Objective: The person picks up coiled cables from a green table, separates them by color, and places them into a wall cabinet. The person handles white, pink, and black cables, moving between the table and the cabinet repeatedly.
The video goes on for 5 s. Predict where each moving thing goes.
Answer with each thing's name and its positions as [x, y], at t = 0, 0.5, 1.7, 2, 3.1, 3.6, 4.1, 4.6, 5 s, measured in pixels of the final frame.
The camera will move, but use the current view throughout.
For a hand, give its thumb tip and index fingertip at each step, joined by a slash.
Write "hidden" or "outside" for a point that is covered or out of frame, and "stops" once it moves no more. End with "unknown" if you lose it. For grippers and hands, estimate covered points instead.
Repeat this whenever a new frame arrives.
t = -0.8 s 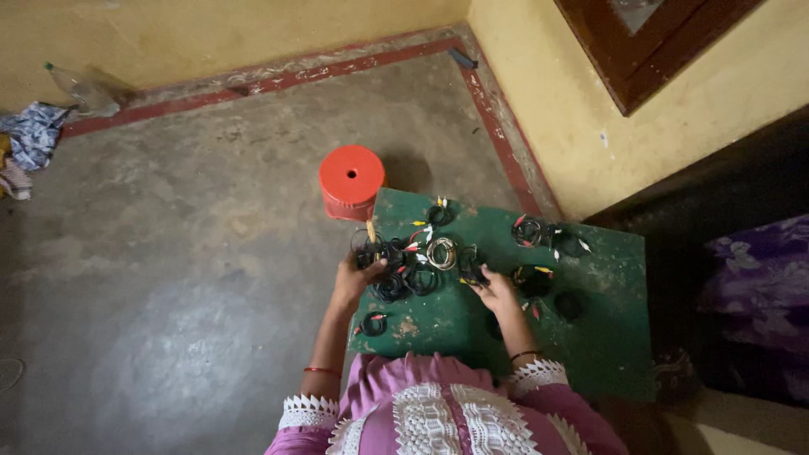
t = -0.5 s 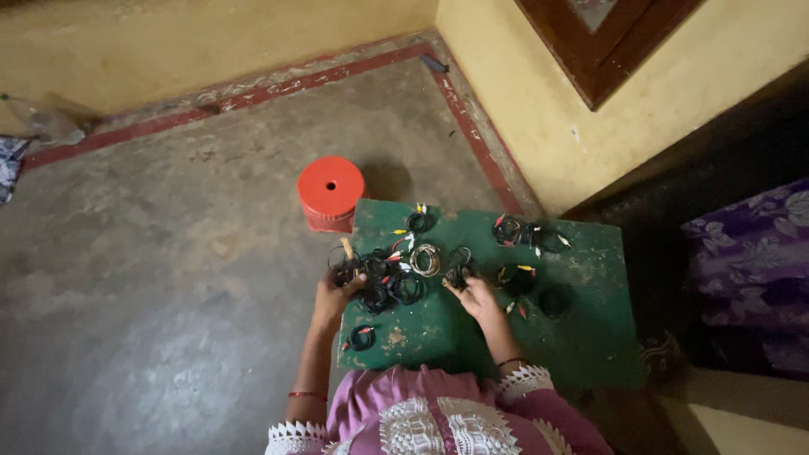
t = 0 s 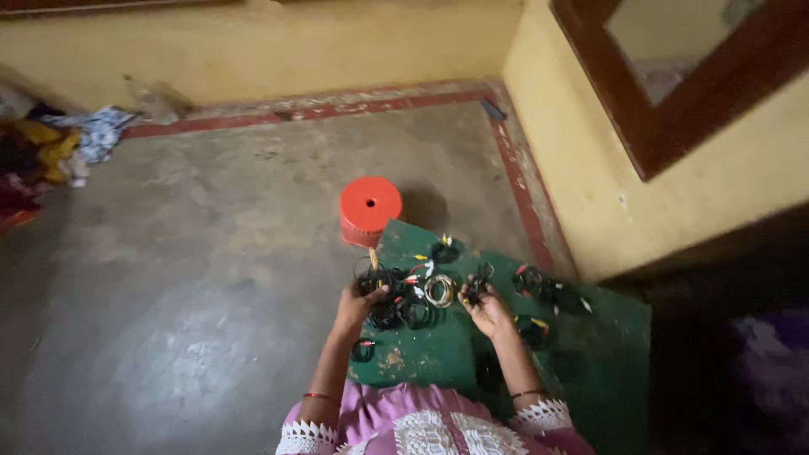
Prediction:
black cable bundle with tan tie: [372, 282] [318, 317] [122, 309] [107, 274] [10, 96] outside outside outside outside
coiled black cable with yellow plug: [477, 287] [448, 264] [295, 236] [287, 196] [166, 73] [104, 14] outside outside outside
left hand: [385, 288]/[380, 276] [329, 318]/[321, 310] [129, 309]/[127, 301] [113, 273]/[111, 268] [11, 93]/[13, 91] outside outside outside outside
right hand: [476, 281]/[469, 273] [447, 265]/[438, 265] [294, 235]/[284, 231] [283, 198]/[274, 195] [165, 76]/[163, 70] [103, 13]/[101, 7] outside outside outside

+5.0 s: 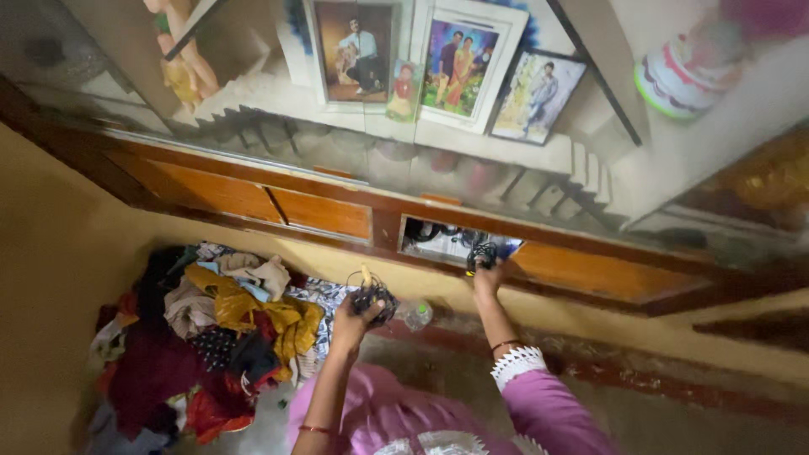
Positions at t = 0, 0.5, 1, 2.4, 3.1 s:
black cable bundle with tan tie: [372, 302] [370, 290] [381, 281] [445, 231] hidden
left hand: [380, 304]/[373, 294] [378, 291]/[372, 285] [389, 283]/[383, 276] [394, 279]/[375, 269] [386, 279]/[373, 274]
right hand: [481, 250]/[487, 242] [490, 224]/[495, 220] [483, 224]/[489, 220] [442, 223]/[452, 206] [427, 234]/[436, 216]

